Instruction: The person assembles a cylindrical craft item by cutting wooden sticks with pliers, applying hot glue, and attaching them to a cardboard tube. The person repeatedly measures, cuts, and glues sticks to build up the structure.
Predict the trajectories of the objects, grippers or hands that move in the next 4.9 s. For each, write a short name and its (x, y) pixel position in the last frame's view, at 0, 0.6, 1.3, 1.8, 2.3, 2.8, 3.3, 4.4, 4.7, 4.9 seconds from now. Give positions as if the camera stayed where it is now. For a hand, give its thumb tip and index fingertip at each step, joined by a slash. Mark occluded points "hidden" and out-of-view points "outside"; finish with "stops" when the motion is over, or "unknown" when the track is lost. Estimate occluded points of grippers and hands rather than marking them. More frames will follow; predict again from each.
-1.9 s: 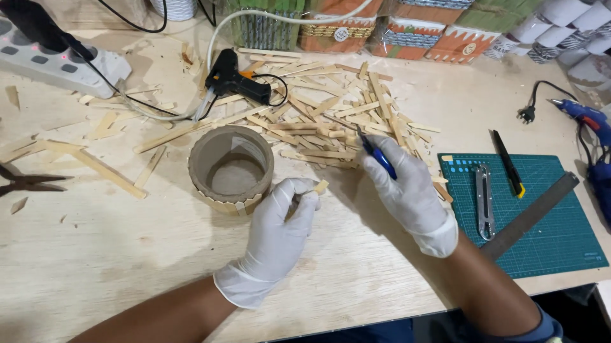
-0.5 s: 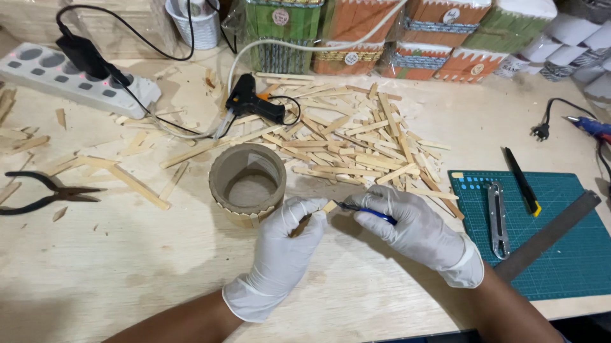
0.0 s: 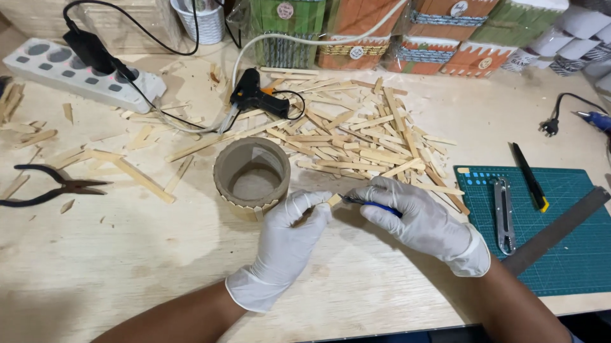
blue-handled cutting pliers: (368, 204) (369, 206) (364, 206) (362, 195) (405, 156) (366, 186) (359, 198) (348, 202) stops
flat wooden craft stick: (327, 204) (330, 207) (325, 204) (337, 213) (351, 179) (326, 210) (328, 208) (320, 193) stops
left hand: (327, 208)/(330, 196) (328, 211)/(332, 197) (324, 207)/(328, 196) (341, 222)/(341, 207) (352, 222)/(346, 192) (334, 203)/(350, 213) (332, 208)/(332, 221) (322, 198)/(329, 210) (323, 199)/(331, 209) (324, 200)/(334, 206)
right hand: (366, 213)/(353, 194) (364, 212)/(346, 191) (358, 212)/(354, 197) (335, 218)/(336, 196) (367, 177)/(376, 164) (367, 181)/(358, 194) (373, 199)/(347, 202) (352, 212)/(361, 216) (351, 214)/(342, 191) (352, 212)/(340, 193)

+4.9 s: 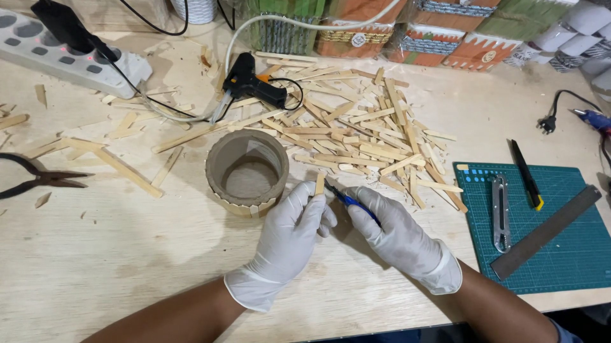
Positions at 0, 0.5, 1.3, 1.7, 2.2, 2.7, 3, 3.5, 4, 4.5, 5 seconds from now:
blue-handled cutting pliers: (348, 200) (350, 202) (346, 202) (348, 201) (348, 205) (361, 186) (360, 190) (356, 192) (354, 202) stops
left hand: (322, 197)/(331, 203) (323, 197)/(331, 211) (326, 199)/(333, 209) (325, 198)/(332, 210) (325, 196)/(332, 205) (323, 197)/(323, 215) (311, 182)/(333, 209) (323, 189)/(331, 197) (318, 190)/(321, 204) (323, 192)/(327, 202) (324, 195)/(333, 196)
right hand: (350, 210)/(337, 189) (350, 210)/(334, 192) (342, 209)/(348, 213) (348, 213)/(337, 189) (348, 221)/(354, 194) (359, 196)/(361, 193) (374, 197)/(373, 190) (353, 200)/(351, 194) (353, 213)/(340, 192) (353, 213)/(338, 193) (348, 214)/(345, 205)

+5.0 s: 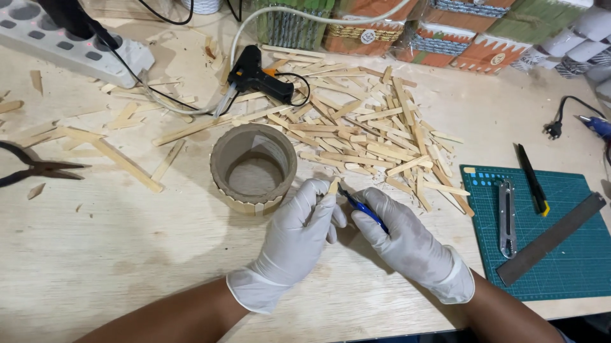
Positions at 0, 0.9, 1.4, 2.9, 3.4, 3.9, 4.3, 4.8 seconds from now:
flat wooden craft stick: (332, 191) (337, 196) (331, 193) (333, 199) (331, 199) (332, 200) (338, 205) (337, 203)
left hand: (333, 196)/(342, 197) (340, 200)/(339, 214) (332, 199)/(332, 211) (336, 202)/(338, 214) (335, 202)/(334, 216) (335, 206)/(338, 216) (341, 208)/(340, 225) (340, 206)/(341, 221)
right hand: (356, 216)/(352, 207) (348, 215)/(361, 221) (356, 224)/(345, 194) (362, 225)/(367, 230) (354, 220)/(361, 215) (355, 222)/(341, 206) (349, 219)/(356, 225) (348, 215)/(357, 227)

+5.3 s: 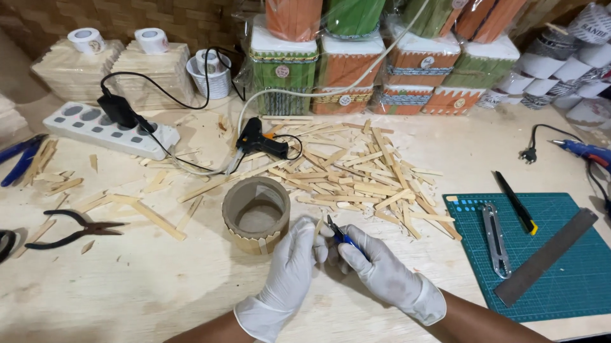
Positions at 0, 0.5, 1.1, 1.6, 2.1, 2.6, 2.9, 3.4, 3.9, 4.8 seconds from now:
flat wooden craft stick: (318, 231) (316, 227) (318, 226) (317, 225) (320, 231) (322, 232) (323, 233) (325, 235) (325, 236) (333, 256)
left hand: (308, 222)/(327, 237) (317, 230)/(319, 235) (317, 231)/(320, 242) (316, 231)/(321, 239) (320, 234)/(324, 248) (324, 236)/(331, 240) (323, 237)/(330, 244) (325, 239)/(333, 247) (327, 238)/(331, 247) (334, 256)/(343, 257)
right hand: (342, 248)/(328, 245) (340, 251)/(330, 235) (342, 248)/(347, 241) (343, 250)/(349, 249) (341, 251)/(346, 246) (338, 251)/(326, 242) (339, 251)/(332, 250) (336, 250)/(345, 263) (338, 243)/(347, 257) (334, 257)/(343, 236)

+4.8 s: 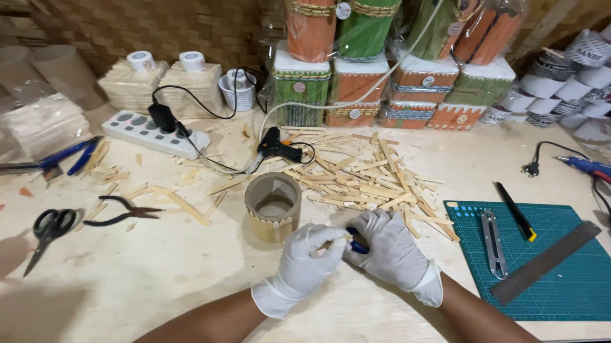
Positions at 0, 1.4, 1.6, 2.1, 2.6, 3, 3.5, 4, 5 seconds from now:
flat wooden craft stick: (339, 239) (302, 266) (290, 274) (222, 182) (224, 132) (243, 133) (267, 135) (276, 154) (281, 150)
black hot glue gun: (276, 147) (276, 147) (276, 147) (276, 147) (273, 143) (282, 127) (327, 130) (320, 150) (317, 152)
left hand: (340, 240)/(348, 240) (295, 282)/(309, 269) (290, 289)/(299, 281) (229, 202)/(229, 190) (228, 144)/(227, 135) (215, 148)/(214, 142) (277, 155)/(275, 150) (279, 160)/(282, 157) (277, 159)/(281, 156)
right hand: (341, 247)/(350, 229) (306, 295)/(305, 290) (293, 305)/(284, 287) (305, 169)/(311, 165) (274, 158)/(278, 135) (280, 148)/(284, 136) (320, 147)/(323, 156) (311, 161)/(319, 169) (311, 165)/(317, 169)

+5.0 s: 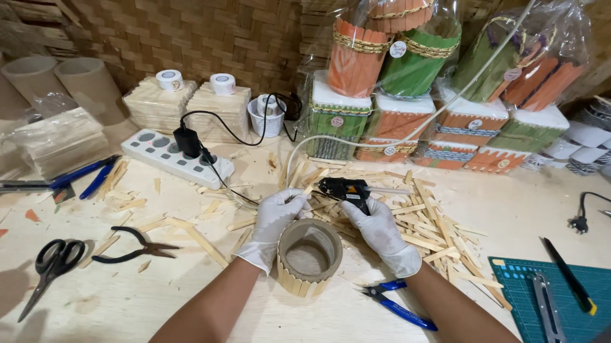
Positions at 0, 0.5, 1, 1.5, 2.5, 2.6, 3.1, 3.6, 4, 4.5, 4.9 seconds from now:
flat wooden craft stick: (310, 188) (310, 186) (310, 186) (309, 187) (309, 187) (308, 187) (310, 184) (241, 151) (173, 106) (299, 140) (249, 132)
black hot glue gun: (347, 191) (347, 190) (346, 190) (346, 191) (344, 192) (344, 193) (342, 195) (343, 190) (350, 175) (340, 167) (379, 166)
left hand: (305, 198)/(310, 194) (305, 196)/(309, 193) (306, 196)/(309, 192) (305, 197)/(308, 190) (305, 198)/(308, 191) (304, 196)/(309, 190) (303, 196)/(306, 191) (243, 170)/(244, 166) (180, 131)/(177, 128) (282, 152)/(283, 145) (233, 144)/(233, 143)
right hand: (340, 205)/(346, 209) (338, 204)/(344, 208) (339, 205)/(345, 211) (338, 205)/(343, 210) (335, 205)/(340, 206) (336, 206)/(341, 207) (333, 204)/(341, 207) (334, 203)/(341, 207) (354, 185)/(350, 191) (348, 164)/(336, 192) (405, 172)/(364, 181)

